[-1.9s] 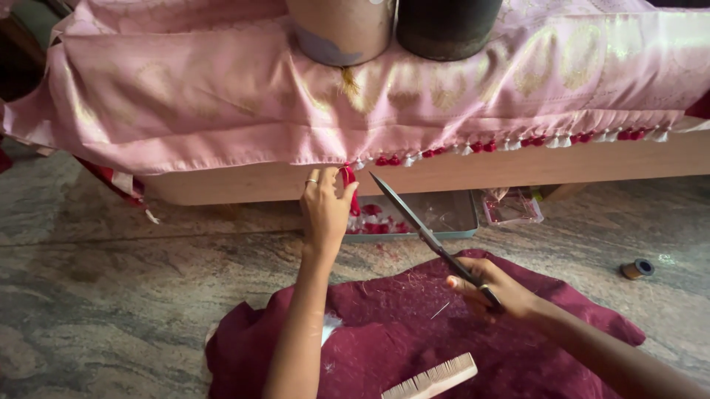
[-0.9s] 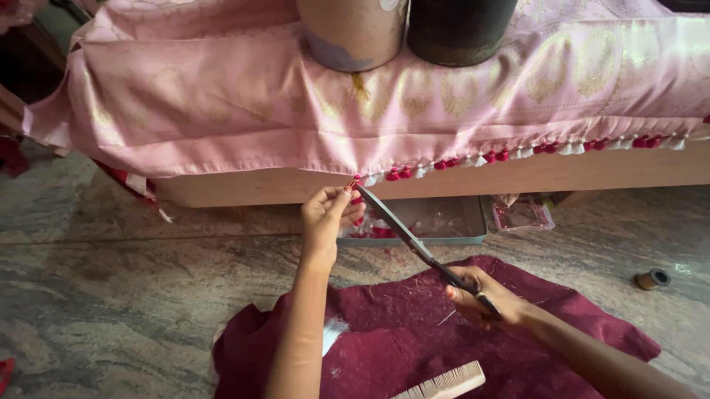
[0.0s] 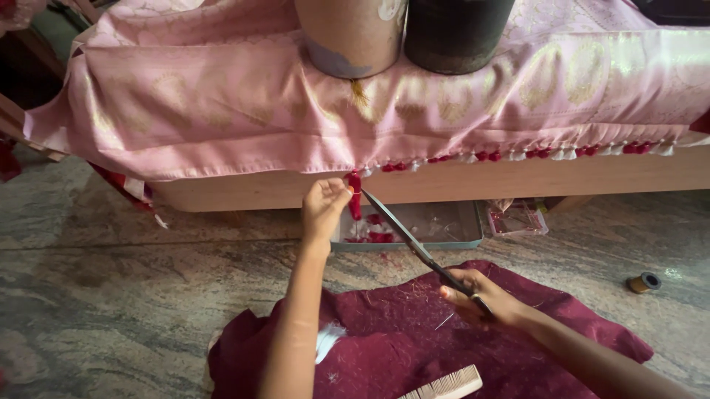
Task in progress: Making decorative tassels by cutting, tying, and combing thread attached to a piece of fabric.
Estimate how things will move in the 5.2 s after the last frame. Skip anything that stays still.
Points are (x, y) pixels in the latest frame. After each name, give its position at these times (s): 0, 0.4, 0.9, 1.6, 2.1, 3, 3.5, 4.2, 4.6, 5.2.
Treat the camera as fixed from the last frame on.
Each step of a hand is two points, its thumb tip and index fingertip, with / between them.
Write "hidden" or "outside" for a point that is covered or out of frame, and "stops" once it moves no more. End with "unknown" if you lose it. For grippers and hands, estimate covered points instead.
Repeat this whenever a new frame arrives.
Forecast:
black-handled scissors: (423, 253) (435, 249) (449, 230) (436, 194) (430, 197) (437, 203) outside hidden hidden hidden
red thread bundle: (355, 196) (357, 207) (359, 202) (358, 209) (359, 212) (361, 220) (338, 217) (404, 267) (502, 314) (383, 245)
left hand: (350, 190)/(343, 185) (349, 187)/(351, 183) (361, 181)/(370, 190) (359, 192)/(370, 196) (361, 192)/(371, 193) (359, 192)/(364, 194) (338, 201)/(346, 200) (350, 209)/(353, 209) (332, 183)/(328, 175) (348, 186)/(348, 185)
right hand: (443, 289)/(454, 297) (461, 293)/(468, 296) (480, 270)/(488, 268) (467, 237)/(492, 216) (459, 240)/(479, 217) (460, 246)/(478, 227) outside (435, 284)/(432, 283) (521, 326)/(513, 316) (385, 218)/(377, 213)

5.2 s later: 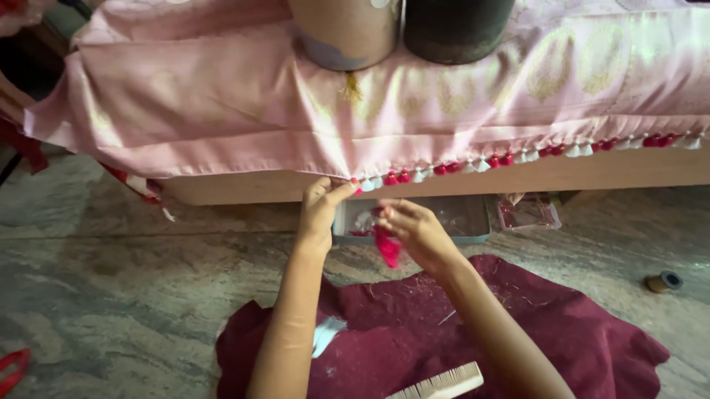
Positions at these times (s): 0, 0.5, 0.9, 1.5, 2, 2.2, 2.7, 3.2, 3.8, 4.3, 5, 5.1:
red thread bundle: (387, 244) (383, 232) (366, 235) (360, 224) (356, 222) (349, 215) (351, 221) (352, 228) (381, 212) (366, 213) (371, 185) (377, 164)
left hand: (353, 184)/(353, 183) (356, 173)/(358, 175) (342, 175)/(347, 181) (341, 176)/(349, 181) (344, 177)/(353, 182) (344, 178)/(351, 183) (345, 172)/(356, 176) (341, 163)/(353, 181) (369, 181)/(378, 170) (361, 176)/(373, 175) (360, 183)/(384, 176) (361, 182)/(385, 177)
right hand: (390, 217)/(383, 211) (377, 207)/(374, 205) (361, 205)/(358, 204) (357, 196)/(356, 194) (355, 190)/(350, 187) (354, 189)/(347, 192) (361, 188)/(357, 174) (352, 189)/(350, 189) (377, 160)/(378, 154) (367, 154)/(367, 149) (398, 93)/(401, 93) (402, 78)/(407, 79)

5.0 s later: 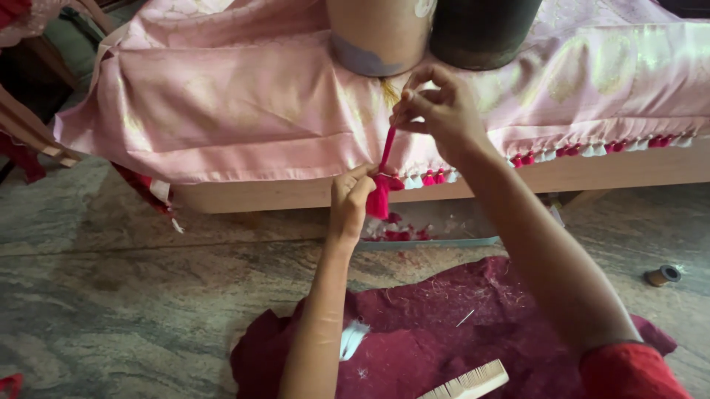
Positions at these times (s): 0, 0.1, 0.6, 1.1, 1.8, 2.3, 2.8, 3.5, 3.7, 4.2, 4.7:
beige comb: (468, 382) (468, 382) (468, 382) (468, 382) (468, 382) (468, 382) (434, 284) (440, 219) (451, 212) (440, 223) (474, 372)
red thread bundle: (382, 183) (387, 162) (393, 137) (379, 216) (368, 210) (364, 207) (370, 205) (370, 198) (365, 194) (368, 201) (366, 204)
left hand: (370, 182)/(393, 174) (372, 181)/(395, 175) (385, 178)/(394, 170) (378, 184)/(368, 187) (356, 189)/(353, 177) (366, 173)/(376, 180) (367, 173)/(378, 179) (360, 174)/(369, 179) (368, 176)/(375, 183) (365, 177)/(375, 186) (368, 186)/(376, 187)
right hand: (407, 91)/(409, 92) (411, 76)/(415, 77) (420, 60)/(425, 59) (382, 287)/(379, 276) (367, 186)/(359, 195) (398, 261)/(395, 244) (445, 296)/(418, 281) (442, 213)/(433, 201) (434, 197)/(422, 192) (429, 218)/(414, 213) (398, 228)/(384, 215)

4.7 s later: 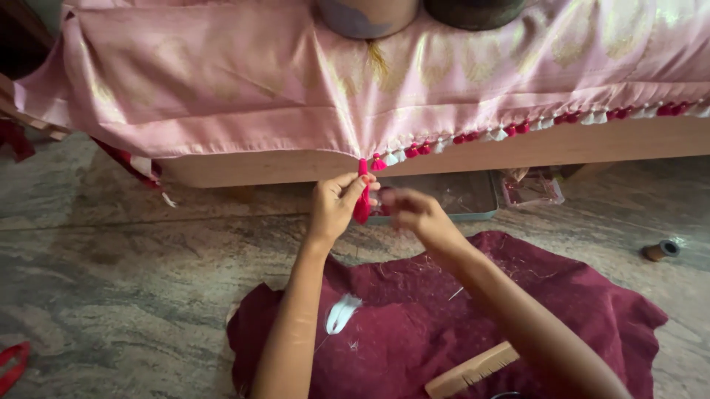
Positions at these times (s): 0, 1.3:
right hand: (394, 220)/(380, 207) (390, 55)/(385, 49)

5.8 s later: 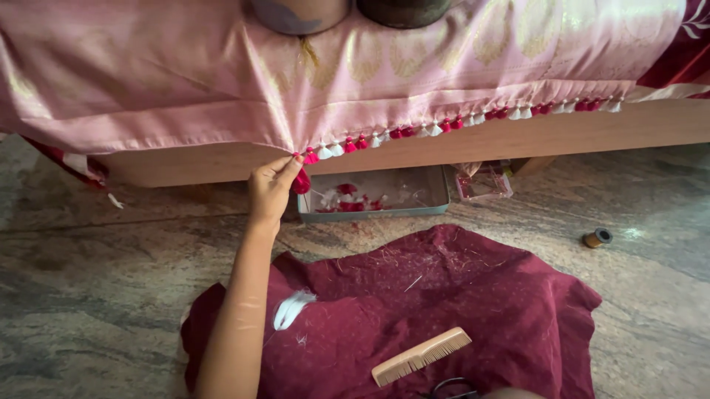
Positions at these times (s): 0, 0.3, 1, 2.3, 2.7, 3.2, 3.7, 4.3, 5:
red thread bundle: (301, 177) (303, 179) (308, 176) (314, 174) (307, 191) (324, 185) (316, 179) (316, 179) (310, 178)
left hand: (300, 159)/(306, 158) (301, 160)/(308, 159) (307, 158)/(312, 155) (317, 173)/(323, 175) (313, 175)/(312, 175) (319, 170)/(326, 171) (313, 171)/(322, 171) (315, 172)/(318, 171) (310, 174)/(313, 174)
right hand: outside outside/(470, 395) (570, 343)/(548, 341) (303, 133)/(304, 139) (280, 155)/(271, 148) (333, 177)/(329, 172) (331, 161)/(322, 158) (323, 165)/(318, 160) (292, 158)/(295, 156)

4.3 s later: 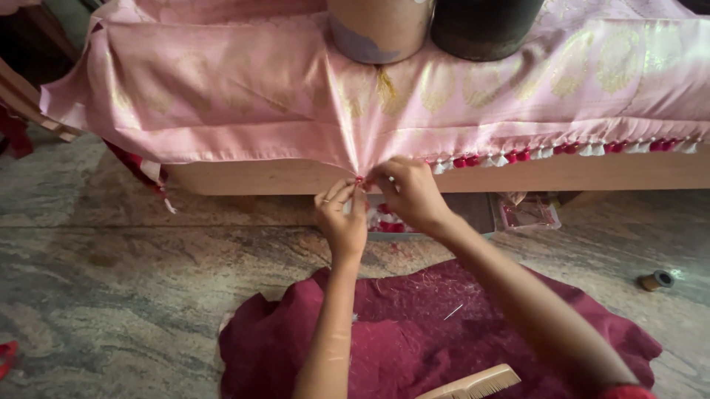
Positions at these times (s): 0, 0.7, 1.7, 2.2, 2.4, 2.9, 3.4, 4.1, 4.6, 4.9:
left hand: (361, 186)/(364, 185) (357, 187)/(360, 187) (372, 186)/(362, 187) (359, 180)/(363, 187) (362, 181)/(366, 182) (364, 180)/(369, 182) (363, 174)/(365, 165) (362, 174)/(360, 169) (360, 169)/(362, 169) (356, 165)/(351, 170)
right hand: (372, 180)/(367, 175) (342, 172)/(346, 170) (369, 188)/(368, 188) (380, 161)/(380, 161) (377, 181)/(377, 184) (376, 179)/(368, 177) (374, 168)/(372, 169) (373, 176)/(370, 169) (373, 179)/(371, 175) (376, 181)/(377, 178)

